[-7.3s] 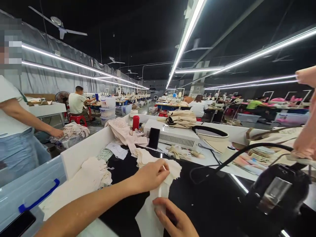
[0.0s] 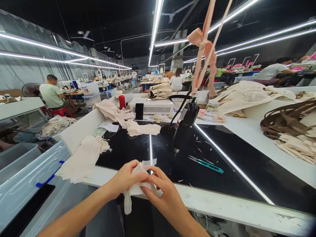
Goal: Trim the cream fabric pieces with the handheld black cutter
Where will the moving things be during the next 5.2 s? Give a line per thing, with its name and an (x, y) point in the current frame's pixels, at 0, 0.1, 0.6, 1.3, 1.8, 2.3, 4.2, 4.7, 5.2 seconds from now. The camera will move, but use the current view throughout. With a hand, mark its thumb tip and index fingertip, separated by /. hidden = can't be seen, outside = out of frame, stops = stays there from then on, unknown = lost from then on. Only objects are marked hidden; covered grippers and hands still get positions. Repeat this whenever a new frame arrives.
cream fabric piece: (139, 180) (139, 179) (143, 175) (148, 176) (146, 178) (146, 179) (140, 157) (138, 166) (135, 174)
left hand: (151, 175)/(143, 173) (149, 171)/(142, 172) (151, 168)/(145, 169) (153, 169)/(150, 171) (153, 169)/(151, 171) (151, 171)/(151, 173) (139, 160)/(138, 168) unknown
right hand: (144, 185)/(138, 183) (144, 185)/(138, 182) (158, 165)/(153, 168) (160, 168)/(158, 174) (159, 173)/(155, 173) (160, 176)/(156, 177) unknown

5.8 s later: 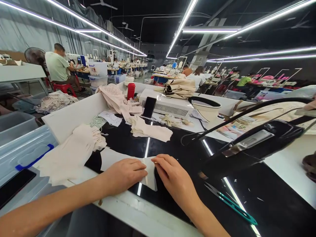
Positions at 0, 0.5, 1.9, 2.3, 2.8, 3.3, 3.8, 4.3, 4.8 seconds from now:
black handheld cutter: (252, 148) (252, 148) (245, 185) (236, 180) (235, 181) (233, 181) (231, 181) (230, 181) (235, 181)
cream fabric piece: (129, 162) (132, 163) (137, 170) stops
left hand: (142, 177)/(147, 175) (142, 183)/(148, 178) (160, 202)/(155, 205) (159, 199)/(157, 203) (160, 197)/(158, 200) (158, 191)/(160, 199) (155, 199)/(159, 201) (157, 207)/(160, 199) (157, 205)/(159, 199)
right hand: (158, 164)/(150, 161) (182, 194)/(167, 186) (209, 189)/(216, 160) (204, 180)/(212, 156) (200, 179)/(210, 158) (202, 180)/(211, 158) (200, 181)/(212, 159) (199, 180)/(211, 160) (203, 178)/(215, 158)

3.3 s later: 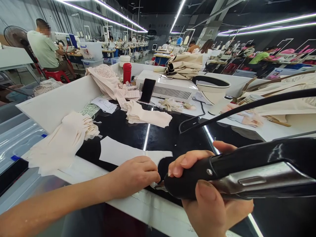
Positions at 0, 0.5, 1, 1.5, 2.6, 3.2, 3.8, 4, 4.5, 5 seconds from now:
black handheld cutter: (244, 172) (242, 173) (242, 173) (249, 173) (246, 164) (243, 167) (245, 134) (240, 129) (239, 130) (235, 131)
cream fabric piece: (133, 155) (133, 155) (133, 156) (133, 156) (132, 155) (131, 154) (125, 157) (123, 156) stops
left hand: (154, 175)/(156, 182) (150, 183)/(155, 185) (152, 191)/(155, 182) (152, 189)/(155, 182) (150, 188)/(154, 183) (147, 185)/(153, 178) (158, 169)/(163, 167) (163, 167)/(168, 164) (161, 167)/(166, 164) (163, 168)/(165, 164)
right hand: (201, 171)/(216, 144) (199, 172)/(216, 145) (198, 171)/(215, 145) (203, 168)/(220, 143) (194, 162)/(213, 140) (190, 167)/(206, 143) (214, 126)/(227, 128) (209, 125)/(221, 129) (206, 127)/(219, 127) (204, 126)/(219, 124)

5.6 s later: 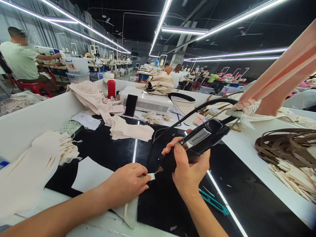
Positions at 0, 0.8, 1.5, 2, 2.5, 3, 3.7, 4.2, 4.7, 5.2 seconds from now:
black handheld cutter: (195, 143) (204, 150) (199, 146) (192, 145) (200, 147) (203, 152) (209, 154) (208, 159) (209, 159) (205, 157)
left hand: (147, 186)/(149, 181) (145, 186)/(145, 185) (141, 188)/(143, 187) (141, 189)/(145, 187) (141, 188)/(143, 188) (141, 188)/(144, 187) (143, 187)/(148, 187) (145, 190)/(153, 186) (144, 191)/(149, 186) (143, 191)/(153, 185)
right hand: (174, 141)/(184, 138) (178, 148)/(192, 138) (175, 144)/(190, 134) (169, 144)/(182, 133) (175, 144)/(190, 135) (178, 149)/(192, 138) (181, 153)/(195, 140) (180, 156)/(195, 143) (181, 156)/(196, 144) (178, 154)/(194, 143)

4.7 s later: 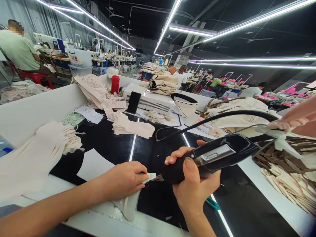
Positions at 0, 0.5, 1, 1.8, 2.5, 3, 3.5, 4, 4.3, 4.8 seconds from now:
black handheld cutter: (210, 157) (206, 155) (206, 155) (203, 154) (208, 155) (210, 160) (212, 176) (212, 182) (211, 182) (217, 166)
cream fabric piece: (107, 169) (106, 168) (107, 168) (106, 169) (107, 168) (112, 169) (117, 165) stops
left hand: (142, 184)/(148, 180) (141, 184)/(151, 179) (145, 182)/(149, 178) (145, 181)/(146, 178) (144, 180)/(145, 178) (120, 180)/(133, 181) (124, 177)/(136, 179) (124, 178)/(135, 177) (134, 207)/(142, 183) (136, 227)/(144, 188)
right hand: (182, 153)/(198, 143) (180, 151)/(196, 141) (179, 151)/(195, 141) (176, 149)/(193, 141) (181, 149)/(198, 141) (179, 155)/(198, 146) (176, 167)/(196, 162) (174, 171)/(191, 169) (174, 174)/(193, 168) (182, 159)/(200, 151)

